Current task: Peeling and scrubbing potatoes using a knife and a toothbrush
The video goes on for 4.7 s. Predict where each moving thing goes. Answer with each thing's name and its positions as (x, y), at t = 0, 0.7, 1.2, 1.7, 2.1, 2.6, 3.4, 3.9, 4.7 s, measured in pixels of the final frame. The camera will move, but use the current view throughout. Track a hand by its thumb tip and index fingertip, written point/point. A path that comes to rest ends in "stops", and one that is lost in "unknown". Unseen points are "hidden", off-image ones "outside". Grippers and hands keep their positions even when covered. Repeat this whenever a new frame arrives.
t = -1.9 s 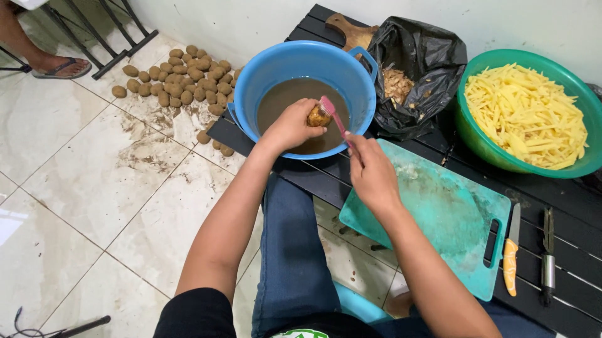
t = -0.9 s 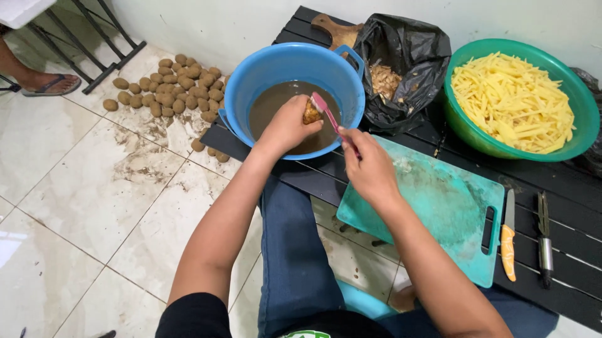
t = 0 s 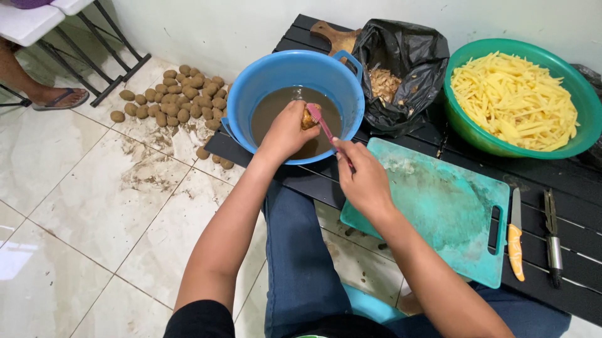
yellow-brown potato: (309, 116) (311, 146) (321, 119) (314, 111) (313, 112) (309, 117) (313, 118) (312, 114) (300, 95)
pink toothbrush: (330, 136) (357, 122) (358, 119) (340, 120) (338, 123) (335, 135) (343, 131) (341, 127) (331, 121)
left hand: (324, 134)/(308, 112) (319, 146)/(301, 140) (324, 122)/(314, 122) (306, 95)/(313, 106) (324, 119)/(315, 111) (325, 130)/(313, 112) (325, 133)/(313, 111) (325, 126)/(314, 105) (296, 91)/(291, 88)
right hand: (337, 157)/(333, 145) (367, 141)/(359, 128) (367, 142)/(361, 128) (349, 144)/(345, 130) (345, 144)/(341, 131) (344, 155)/(340, 143) (349, 150)/(345, 138) (348, 148)/(343, 136) (336, 146)/(334, 133)

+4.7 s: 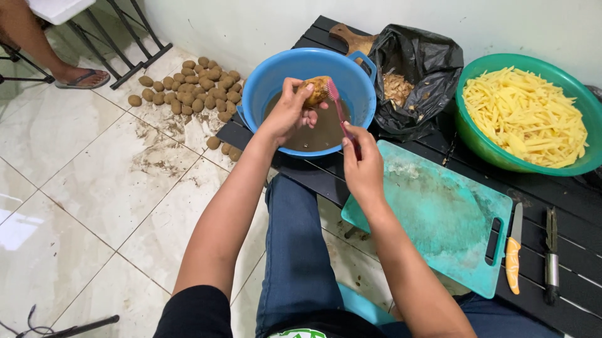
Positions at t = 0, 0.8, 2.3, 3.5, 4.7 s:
pink toothbrush: (342, 116) (329, 123) (336, 110) (341, 109) (344, 116)
left hand: (311, 85)/(307, 83) (307, 83)/(313, 89) (314, 80)/(324, 93) (312, 78)/(319, 81) (314, 74)/(320, 73)
right hand: (346, 141)/(345, 128) (333, 144)/(331, 131) (338, 132)/(335, 121) (341, 129)/(339, 118) (345, 136)/(344, 125)

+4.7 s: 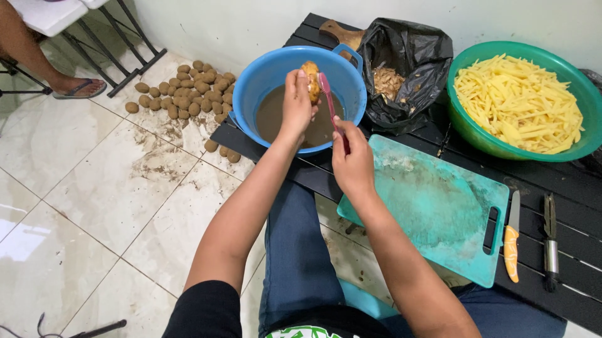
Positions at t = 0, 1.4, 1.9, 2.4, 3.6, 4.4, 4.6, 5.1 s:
yellow-brown potato: (310, 82) (313, 91) (314, 127) (314, 75) (293, 79) (302, 87) (306, 95) (306, 98)
pink toothbrush: (333, 113) (347, 111) (353, 102) (357, 99) (357, 78) (357, 107) (344, 108) (330, 121)
left hand: (302, 72)/(308, 70) (322, 83)/(314, 91) (314, 139)/(317, 114) (319, 70)/(311, 74) (295, 74)/(288, 80) (304, 65)/(309, 78) (303, 75)/(314, 90) (305, 80)/(316, 93)
right hand: (335, 132)/(333, 121) (351, 131)/(349, 119) (355, 123)/(354, 110) (364, 127)/(357, 108) (371, 99)/(363, 85) (368, 126)/(363, 117) (356, 132)/(350, 118) (340, 143)/(333, 130)

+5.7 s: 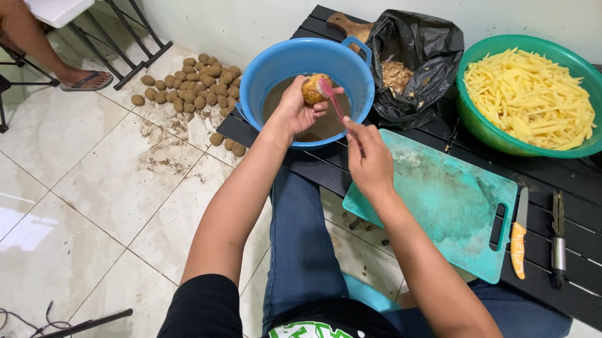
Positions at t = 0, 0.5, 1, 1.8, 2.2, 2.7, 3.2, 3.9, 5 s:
yellow-brown potato: (316, 89) (313, 87) (325, 91) (322, 86) (331, 81) (328, 84) stops
pink toothbrush: (340, 115) (334, 118) (351, 94) (346, 108) (368, 89) (358, 106) (355, 109) (361, 104) (350, 114)
left hand: (311, 75)/(327, 84) (304, 75)/(323, 79) (324, 66)/(333, 85) (315, 64)/(327, 81) (330, 72)/(334, 65) (347, 89)/(338, 65) (344, 86)/(332, 68) (343, 93)/(313, 68) (336, 99)/(319, 71)
right hand: (349, 136)/(343, 122) (342, 140)/(336, 126) (356, 117)/(353, 104) (348, 130)/(346, 120) (373, 116)/(371, 102) (363, 128)/(361, 118) (360, 130)/(357, 118) (368, 124)/(365, 114) (355, 133)/(351, 122)

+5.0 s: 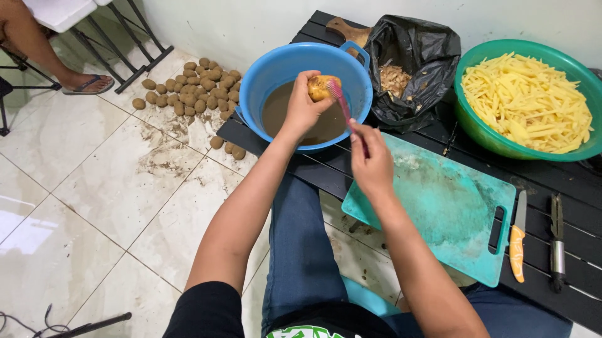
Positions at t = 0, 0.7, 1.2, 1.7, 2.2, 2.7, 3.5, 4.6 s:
yellow-brown potato: (323, 88) (323, 87) (328, 89) (329, 89) (329, 87) (329, 87) (326, 85) (320, 102)
pink toothbrush: (348, 117) (350, 110) (352, 116) (349, 117) (360, 111) (353, 113) (355, 113) (369, 97)
left hand: (334, 102)/(318, 75) (338, 102)/(320, 73) (337, 106)/(330, 74) (338, 104)/(327, 73) (336, 104)/(325, 72) (336, 103)/(330, 73) (332, 100)/(325, 68) (319, 118)/(324, 97)
right hand: (354, 136)/(350, 125) (357, 130)/(353, 120) (359, 136)/(355, 125) (355, 135)/(351, 125) (363, 131)/(360, 122) (357, 136)/(355, 125) (361, 136)/(359, 126) (374, 117)/(373, 105)

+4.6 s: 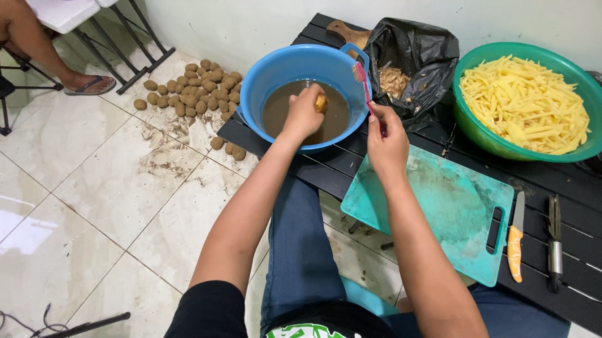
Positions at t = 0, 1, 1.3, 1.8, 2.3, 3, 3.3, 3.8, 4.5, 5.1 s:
yellow-brown potato: (320, 102) (304, 90) (303, 82) (307, 86) (323, 87) (333, 92) (334, 96) (329, 93) stops
pink toothbrush: (368, 98) (341, 112) (335, 116) (364, 104) (374, 89) (362, 102) (358, 105) (353, 118) (341, 121) (353, 120)
left hand: (318, 119)/(323, 97) (305, 79)/(298, 80) (313, 77)/(298, 73) (306, 77)/(298, 72) (332, 99)/(325, 75) (337, 108)/(337, 80) (334, 114)/(339, 85) (328, 110)/(331, 82) (328, 111)/(319, 73) (321, 109)/(317, 68)
right hand: (372, 117)/(372, 105) (341, 114)/(343, 111) (335, 117)/(338, 113) (373, 119)/(371, 112) (383, 113)/(382, 103) (370, 124)/(369, 118) (365, 125)/(364, 119) (357, 139)/(359, 135) (348, 140)/(349, 136) (362, 142)/(361, 137)

